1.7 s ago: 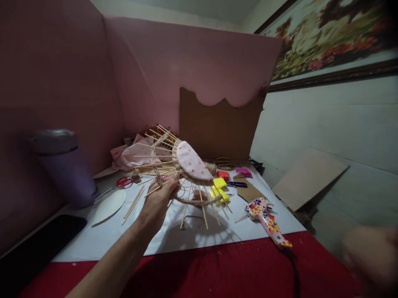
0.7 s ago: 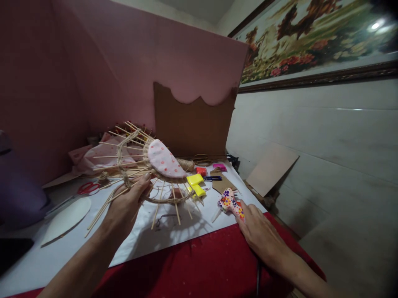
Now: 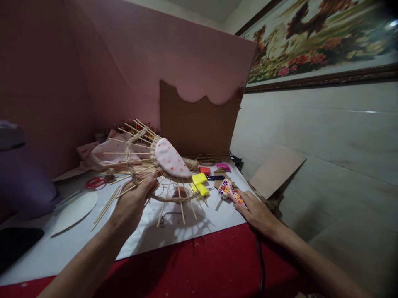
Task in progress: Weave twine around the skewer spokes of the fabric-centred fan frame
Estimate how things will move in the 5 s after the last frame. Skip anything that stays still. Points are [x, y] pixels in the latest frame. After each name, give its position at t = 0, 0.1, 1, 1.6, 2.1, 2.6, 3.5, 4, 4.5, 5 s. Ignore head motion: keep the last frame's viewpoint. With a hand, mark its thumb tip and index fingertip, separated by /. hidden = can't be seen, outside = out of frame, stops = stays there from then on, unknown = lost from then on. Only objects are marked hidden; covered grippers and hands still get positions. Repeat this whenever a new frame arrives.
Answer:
skewer fan frame with pink dotted fabric centre: [164, 169] [163, 170] [186, 195] [199, 198] [199, 198] [205, 195] [201, 200] [201, 200] [201, 202] [201, 205]
left hand: [158, 174]/[158, 172] [159, 174]/[159, 171] [176, 190]/[189, 199] [176, 193]/[183, 180] [168, 185]/[173, 182] [179, 179]/[170, 184] unknown
right hand: [236, 202]/[233, 191] [234, 202]/[233, 192] [203, 178]/[184, 187] [203, 177]/[197, 182] [203, 179]/[195, 187] [208, 178]/[200, 185] [203, 185]/[195, 191] [202, 184]/[193, 190] [201, 187]/[192, 193] [203, 190]/[194, 196]

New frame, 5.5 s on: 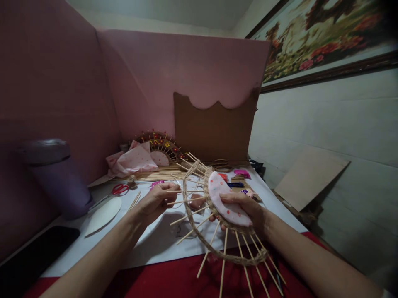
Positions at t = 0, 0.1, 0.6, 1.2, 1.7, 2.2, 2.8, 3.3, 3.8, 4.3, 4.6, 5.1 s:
skewer fan frame with pink dotted fabric centre: [219, 214] [219, 215] [218, 217] [218, 219] [218, 219] [218, 223] [219, 226] [221, 227] stops
right hand: [219, 197]/[210, 201] [219, 198]/[210, 202] [220, 200]/[208, 205] [221, 204]/[208, 209] [219, 203]/[208, 209] [218, 208]/[208, 214] [223, 214]/[210, 219] [227, 214]/[209, 221] [228, 215]/[213, 220] [228, 217]/[211, 219] [229, 221]/[210, 221] [228, 220]/[214, 224]

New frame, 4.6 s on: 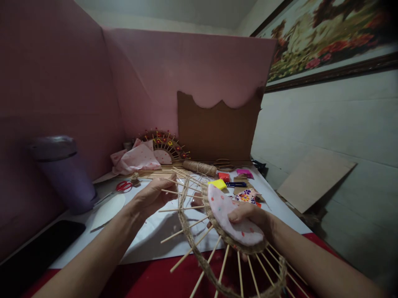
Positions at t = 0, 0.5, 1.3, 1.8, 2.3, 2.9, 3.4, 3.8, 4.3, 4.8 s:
left hand: [179, 180]/[173, 185] [172, 173]/[173, 177] [181, 183]/[182, 185] [177, 180]/[176, 183] [178, 181]/[174, 185] [172, 177]/[168, 180] [181, 191]/[175, 190] [184, 191]/[176, 194] [185, 190]/[177, 192] [185, 189]/[174, 195]
right hand: [232, 219]/[213, 219] [231, 219]/[216, 222] [223, 219]/[213, 219] [226, 223]/[218, 224] [227, 223]/[217, 222] [232, 223]/[216, 221] [232, 224]/[219, 224] [232, 225]/[221, 224] [232, 224]/[219, 225] [234, 231]/[218, 230]

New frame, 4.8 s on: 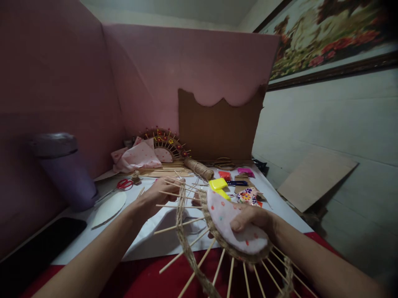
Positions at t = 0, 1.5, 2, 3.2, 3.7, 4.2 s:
skewer fan frame with pink dotted fabric centre: [225, 237] [224, 226] [223, 225] [224, 221] stops
left hand: [187, 188]/[176, 193] [181, 180]/[186, 181] [183, 181]/[190, 182] [181, 176]/[186, 174] [175, 172]/[183, 170] [176, 172]/[184, 171]
right hand: [235, 229]/[220, 228] [223, 217]/[221, 217] [223, 215]/[218, 215] [224, 210]/[216, 211] unknown

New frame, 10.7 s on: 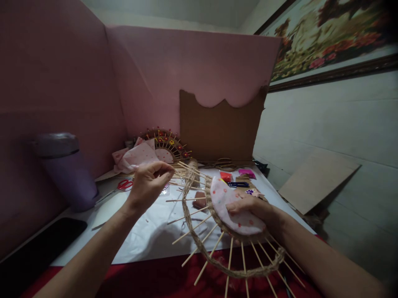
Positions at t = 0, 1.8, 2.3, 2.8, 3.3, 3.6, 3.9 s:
skewer fan frame with pink dotted fabric centre: [226, 221] hidden [228, 217] [227, 215] [227, 212] stops
left hand: [174, 173]/[175, 173] [169, 170]/[182, 175] [182, 188]/[189, 182] [180, 181]/[187, 180] [185, 180]/[184, 183] [184, 180]/[186, 181] [184, 181]/[188, 183]

